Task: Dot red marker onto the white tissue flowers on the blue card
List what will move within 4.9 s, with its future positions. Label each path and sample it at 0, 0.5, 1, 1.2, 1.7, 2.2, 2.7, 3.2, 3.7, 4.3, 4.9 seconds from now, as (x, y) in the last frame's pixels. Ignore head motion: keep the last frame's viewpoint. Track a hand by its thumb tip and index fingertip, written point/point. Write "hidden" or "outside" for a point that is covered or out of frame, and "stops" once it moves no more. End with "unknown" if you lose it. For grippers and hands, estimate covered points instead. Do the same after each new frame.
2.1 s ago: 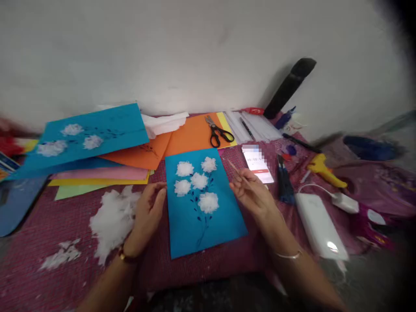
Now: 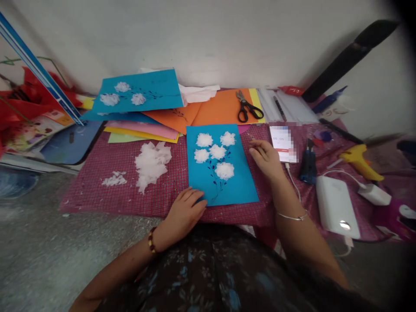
thin wooden stick: (259, 148) (258, 149) (257, 149) (256, 151) (260, 149) (268, 145) (264, 147) (265, 148) (262, 147) (250, 154) (248, 153)
left hand: (203, 207)/(207, 203) (201, 197)/(205, 197) (185, 180)/(188, 177) (191, 183)/(194, 181) (181, 191)/(178, 207) (145, 202)/(153, 210) (156, 189)/(157, 196) (163, 183)/(166, 184) (165, 187)/(166, 187) (188, 189)/(192, 185) (188, 182)/(188, 177)
right hand: (250, 149)/(250, 145) (253, 154)/(249, 148) (252, 151)/(250, 150) (249, 153)/(247, 151) (255, 150)/(252, 149) (264, 145)/(262, 146) (262, 145)/(259, 147) (260, 147)/(258, 146) (258, 152)/(257, 147) (251, 175)/(247, 165) (247, 181)/(242, 171)

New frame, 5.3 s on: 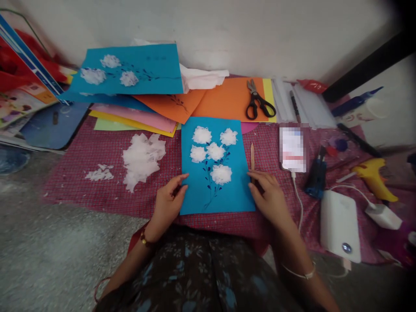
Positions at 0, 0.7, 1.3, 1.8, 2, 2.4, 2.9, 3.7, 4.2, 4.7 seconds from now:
blue card with five white tissue flowers: (215, 164) (220, 170) (171, 137) (206, 138) (217, 143) (222, 148) (216, 154) (216, 155) (217, 162) (217, 162)
thin wooden stick: (252, 159) (256, 163) (258, 163) (273, 163) (282, 152) (278, 151) (269, 166) (257, 161) (271, 155) (266, 151)
left hand: (185, 186)/(189, 176) (189, 191)/(189, 173) (143, 192)/(125, 179) (173, 169)/(164, 154) (190, 168)/(184, 154) (195, 168)/(191, 155) (186, 178)/(186, 165) (201, 178)/(198, 178) (190, 149)/(193, 141) (191, 150)/(192, 140)
right hand: (250, 183)/(245, 175) (258, 177)/(260, 169) (266, 176)/(263, 164) (276, 170)/(267, 167) (286, 161)/(277, 153) (279, 152)/(277, 151) (294, 159)/(276, 167) (263, 148)/(256, 160) (271, 146)/(262, 151) (265, 147)/(254, 148)

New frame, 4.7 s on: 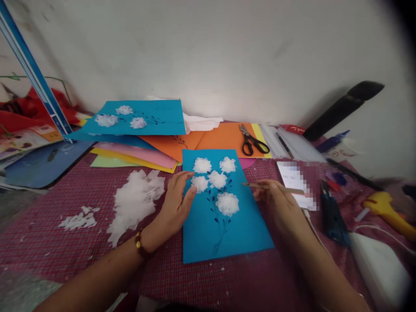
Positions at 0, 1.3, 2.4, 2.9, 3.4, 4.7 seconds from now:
thin wooden stick: (273, 187) (260, 178) stops
dark blue and black craft tool: (333, 217) (333, 217) (344, 220) (336, 205) (337, 200) (325, 190)
left hand: (194, 186)/(195, 175) (198, 187)/(197, 195) (201, 193)/(199, 198) (202, 193)/(197, 199) (204, 197)/(194, 205) unknown
right hand: (271, 183)/(259, 183) (257, 191)/(252, 185) (337, 200)/(333, 196) (328, 204)/(337, 196) (332, 202)/(338, 193) (376, 189)/(368, 187)

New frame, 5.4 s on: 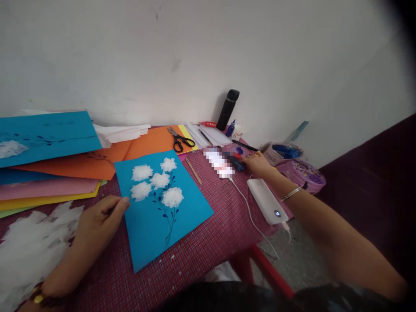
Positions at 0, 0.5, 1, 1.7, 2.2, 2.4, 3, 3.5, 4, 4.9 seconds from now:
black pen with colorful dots: (205, 137) (205, 137) (204, 130) (142, 206) (150, 222) (156, 211) (116, 183) (113, 187) (146, 203) (196, 154)
left hand: (129, 200)/(124, 211) (125, 197)/(120, 214) (114, 193)/(108, 211) (142, 211)/(130, 183) (157, 235)/(153, 238) (155, 231)/(153, 237) (118, 200)/(130, 212) (121, 200)/(132, 207) (141, 214)/(148, 209) (117, 204)/(117, 187)
right hand: (245, 164)/(243, 164) (221, 140)/(221, 142) (209, 135)/(212, 137) (172, 197)/(171, 197) (178, 220)/(168, 220) (172, 213)/(162, 210) (186, 181)/(183, 174) (185, 181)/(182, 177) (182, 185)/(165, 194) (198, 163)/(198, 165)

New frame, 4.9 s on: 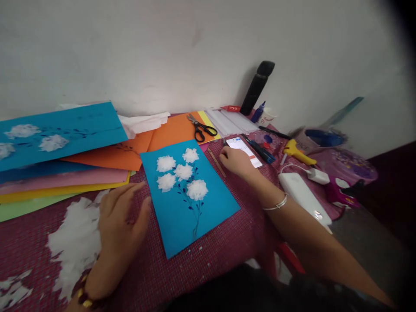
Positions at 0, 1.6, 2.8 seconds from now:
black pen with colorful dots: (224, 146) (224, 157) (224, 157)
clear plastic piece with red and blue caps: (267, 141) (258, 164) (231, 175)
left hand: (148, 198)/(146, 182) (149, 196)/(152, 194) (152, 197)/(152, 196)
right hand: (222, 154)/(222, 156) (265, 148)/(266, 152) (278, 143)/(273, 144)

